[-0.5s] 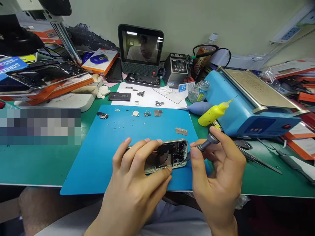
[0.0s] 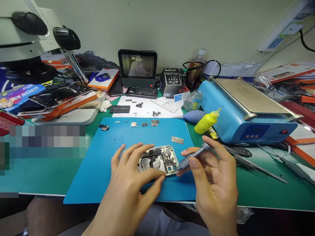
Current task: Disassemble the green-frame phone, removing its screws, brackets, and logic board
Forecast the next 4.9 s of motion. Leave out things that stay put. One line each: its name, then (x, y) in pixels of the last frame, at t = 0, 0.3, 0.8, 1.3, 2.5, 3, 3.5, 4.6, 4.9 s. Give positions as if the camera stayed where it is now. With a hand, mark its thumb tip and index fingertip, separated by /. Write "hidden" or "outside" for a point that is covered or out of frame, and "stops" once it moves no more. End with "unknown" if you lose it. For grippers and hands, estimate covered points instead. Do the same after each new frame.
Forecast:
opened green-frame phone: (152, 163) (150, 161) (151, 163) (151, 163) (151, 163) (151, 163) (150, 166) (142, 177) (144, 175)
silver-gray precision screwdriver: (194, 156) (193, 158) (201, 156) (202, 157) (204, 157) (205, 156) (207, 160) (195, 154) (192, 159)
left hand: (155, 168)/(164, 173) (164, 167)/(172, 168) (141, 142)/(144, 147) (148, 128)/(148, 131) (145, 128)/(147, 132) (145, 128)/(147, 129) (143, 178)/(147, 154) (133, 187)/(139, 170) (151, 187)/(159, 168)
right hand: (191, 155)/(201, 138) (192, 157)/(202, 140) (204, 152)/(213, 137) (205, 153)/(212, 137) (206, 152)/(211, 136) (208, 152)/(214, 136) (212, 149)/(219, 134) (188, 151)/(202, 132) (186, 158)/(203, 137)

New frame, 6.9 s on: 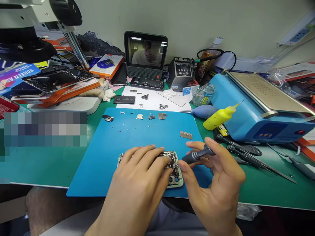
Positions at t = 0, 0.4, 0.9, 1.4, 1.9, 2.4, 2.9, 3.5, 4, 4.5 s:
silver-gray precision screwdriver: (196, 156) (201, 157) (205, 158) (202, 158) (199, 160) (200, 157) (206, 158) (219, 156) (223, 158) (222, 159)
left hand: (169, 165)/(170, 162) (170, 164)/(170, 167) (162, 159)/(168, 159) (160, 161)/(168, 162) (160, 161)/(167, 161) (165, 158)/(167, 162) (170, 168)/(176, 173) (143, 143)/(146, 151) (159, 119)/(155, 118) (165, 126)/(165, 116)
right hand: (181, 157)/(199, 136) (189, 158)/(211, 140) (189, 156)/(210, 140) (186, 157)/(203, 140) (189, 164)/(200, 144) (190, 159)/(203, 137) (201, 159)/(219, 137) (220, 153)/(234, 136) (223, 156)/(237, 137) (224, 155)/(233, 136)

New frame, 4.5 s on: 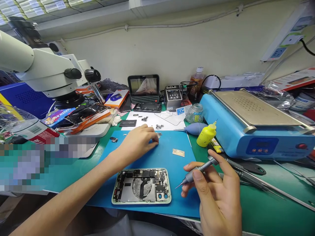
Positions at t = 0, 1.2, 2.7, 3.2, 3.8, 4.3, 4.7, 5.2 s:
silver-gray precision screwdriver: (197, 172) (196, 173) (196, 173) (187, 179) (177, 176) (170, 183) (173, 180) (181, 177)
right hand: (195, 168)/(207, 151) (199, 167)/(207, 152) (198, 169)/(207, 152) (180, 178)/(192, 159) (167, 180)/(174, 162) (172, 188)/(166, 168) (174, 185)/(173, 163) (182, 181)/(191, 159)

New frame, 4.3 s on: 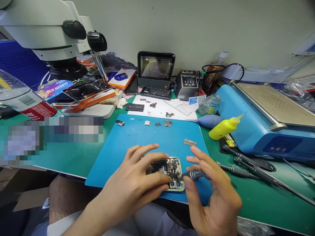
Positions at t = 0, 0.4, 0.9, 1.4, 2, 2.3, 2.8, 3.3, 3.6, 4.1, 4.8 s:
opened green-frame phone: (157, 174) (155, 173) (159, 175) (158, 176) (153, 173) (153, 173) (153, 173) (152, 171) stops
silver-gray precision screwdriver: (193, 176) (197, 173) (209, 171) (216, 170) (229, 160) stops
dark gray precision screwdriver: (255, 170) (255, 170) (255, 170) (255, 170) (264, 173) (264, 174) (229, 165) (188, 165) (182, 170) (179, 172) (186, 170)
left hand: (163, 178)/(169, 180) (172, 177)/(172, 177) (166, 177)/(170, 178) (151, 172)/(154, 183) (151, 169)/(155, 178) (153, 168)/(156, 176) (165, 177)/(170, 182) (164, 176)/(168, 179) (163, 175)/(166, 180) (164, 176)/(166, 180) (166, 177)/(167, 180)
right hand: (191, 180)/(197, 161) (195, 177)/(202, 155) (205, 174)/(224, 153) (217, 173)/(208, 163) (256, 170)/(249, 163) (251, 168)/(247, 166) (231, 162)/(242, 148) (180, 165)/(187, 147) (172, 166)/(181, 149) (178, 169)/(174, 153) (183, 171)/(183, 149)

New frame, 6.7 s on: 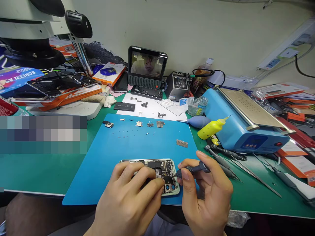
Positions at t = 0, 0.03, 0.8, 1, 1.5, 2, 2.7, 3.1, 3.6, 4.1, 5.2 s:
dark gray precision screwdriver: (192, 170) (192, 170) (188, 173) (189, 174) (191, 175) (196, 173) (192, 189) (188, 187) (206, 162) (180, 145) (195, 164)
small dark metal bracket: hidden hidden hidden hidden hidden hidden (170, 176) (169, 178) (181, 154) (167, 138) (169, 132)
left hand: (162, 181)/(165, 182) (162, 181)/(165, 182) (162, 181)/(164, 183) (162, 180)/(164, 182) (163, 180)/(164, 182) (162, 181)/(165, 182) (155, 184)/(166, 195) (159, 184)/(166, 192) (151, 178)/(162, 188) (148, 163)/(153, 163) (163, 137)/(165, 137)
right hand: (182, 169)/(196, 152) (182, 169)/(196, 152) (185, 174)/(188, 157) (185, 174)/(190, 157) (192, 178)/(193, 157) (192, 172)/(207, 154) (174, 183)/(170, 170) (171, 181)/(168, 178) (186, 155)/(187, 159) (181, 141)/(172, 141) (197, 157)/(185, 154)

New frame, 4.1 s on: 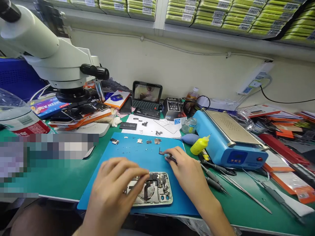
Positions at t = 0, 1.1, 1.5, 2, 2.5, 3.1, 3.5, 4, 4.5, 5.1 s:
opened green-frame phone: (145, 189) (145, 189) (145, 189) (145, 189) (144, 190) (143, 208) (147, 208) (151, 207) stops
dark gray precision screwdriver: (172, 159) (185, 177) (184, 175) (187, 175) (186, 174) (198, 177) stops
left hand: (144, 172)/(148, 172) (158, 152)/(160, 152) (160, 149)/(160, 140) (156, 145)/(153, 147) (123, 201)/(136, 172) outside/(143, 192) unknown
right hand: (173, 155)/(166, 156) (185, 170)/(176, 167) (186, 169)/(177, 167) (185, 167)/(178, 162) (183, 171)/(177, 163) (179, 183)/(174, 175) (171, 178)/(164, 174) (172, 180)/(166, 175) (148, 211)/(145, 201) (153, 214)/(147, 216)

